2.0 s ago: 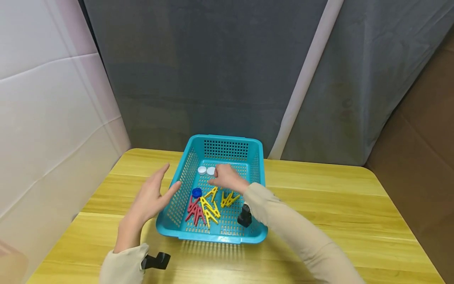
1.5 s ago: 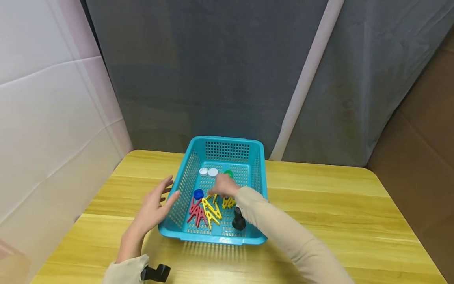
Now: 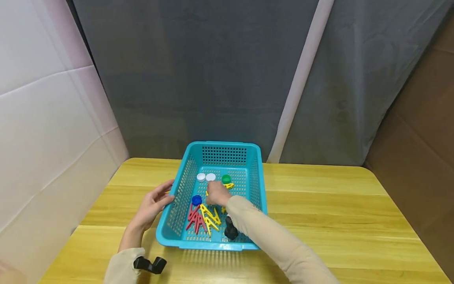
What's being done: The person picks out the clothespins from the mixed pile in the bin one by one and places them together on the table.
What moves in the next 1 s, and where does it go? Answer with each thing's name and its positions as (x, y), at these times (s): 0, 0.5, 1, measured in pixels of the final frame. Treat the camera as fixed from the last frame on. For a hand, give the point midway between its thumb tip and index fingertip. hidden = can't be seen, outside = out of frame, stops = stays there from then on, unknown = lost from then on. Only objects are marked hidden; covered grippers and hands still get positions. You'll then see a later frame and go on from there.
yellow clothespin: (207, 193) (207, 190) (211, 176)
right hand: (203, 196) (200, 194) (201, 178)

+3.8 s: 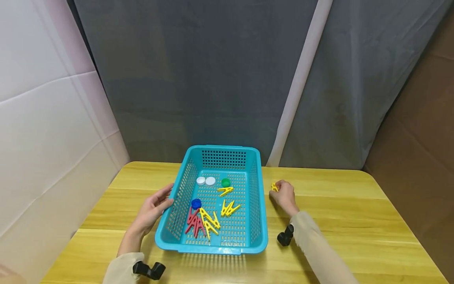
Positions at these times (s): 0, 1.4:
right hand: (263, 188) (231, 157)

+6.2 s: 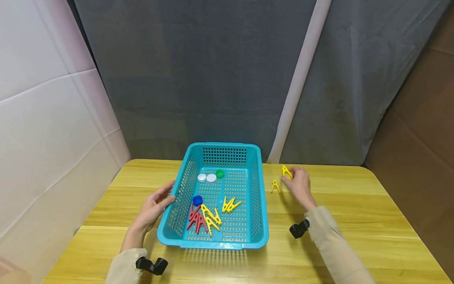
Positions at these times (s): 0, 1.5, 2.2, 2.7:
yellow clothespin: (287, 172) (286, 187) stops
right hand: (275, 174) (276, 176) (247, 155) (220, 160)

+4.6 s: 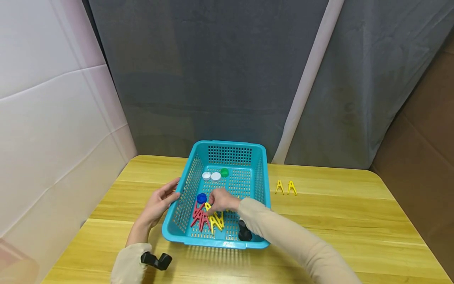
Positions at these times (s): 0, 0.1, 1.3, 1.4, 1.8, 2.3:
yellow clothespin: (209, 207) (209, 207) (208, 204) (209, 203) (209, 197) (213, 185)
right hand: (199, 210) (200, 211) (203, 210) (203, 209) (204, 204) (205, 188)

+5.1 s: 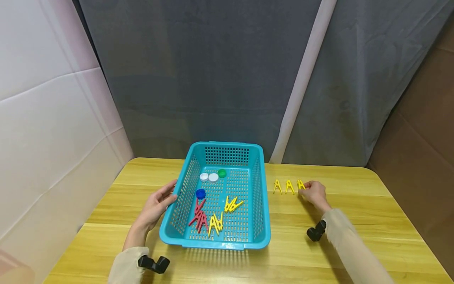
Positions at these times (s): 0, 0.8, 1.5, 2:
right hand: (291, 190) (288, 176) (248, 162) (215, 178)

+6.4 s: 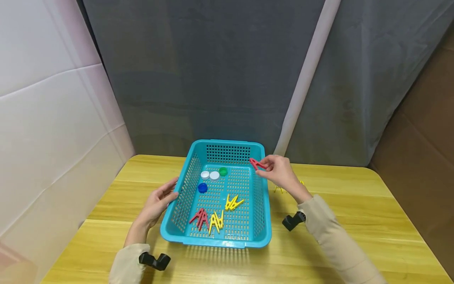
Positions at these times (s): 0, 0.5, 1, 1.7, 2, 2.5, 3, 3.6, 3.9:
red clothespin: (258, 164) (284, 164) (302, 167) (316, 179) (318, 184) (317, 188) (316, 189) (313, 186) hidden
right hand: (248, 169) (274, 168) (292, 171) (306, 182) (307, 187) (306, 192) (305, 193) (305, 187) (296, 175)

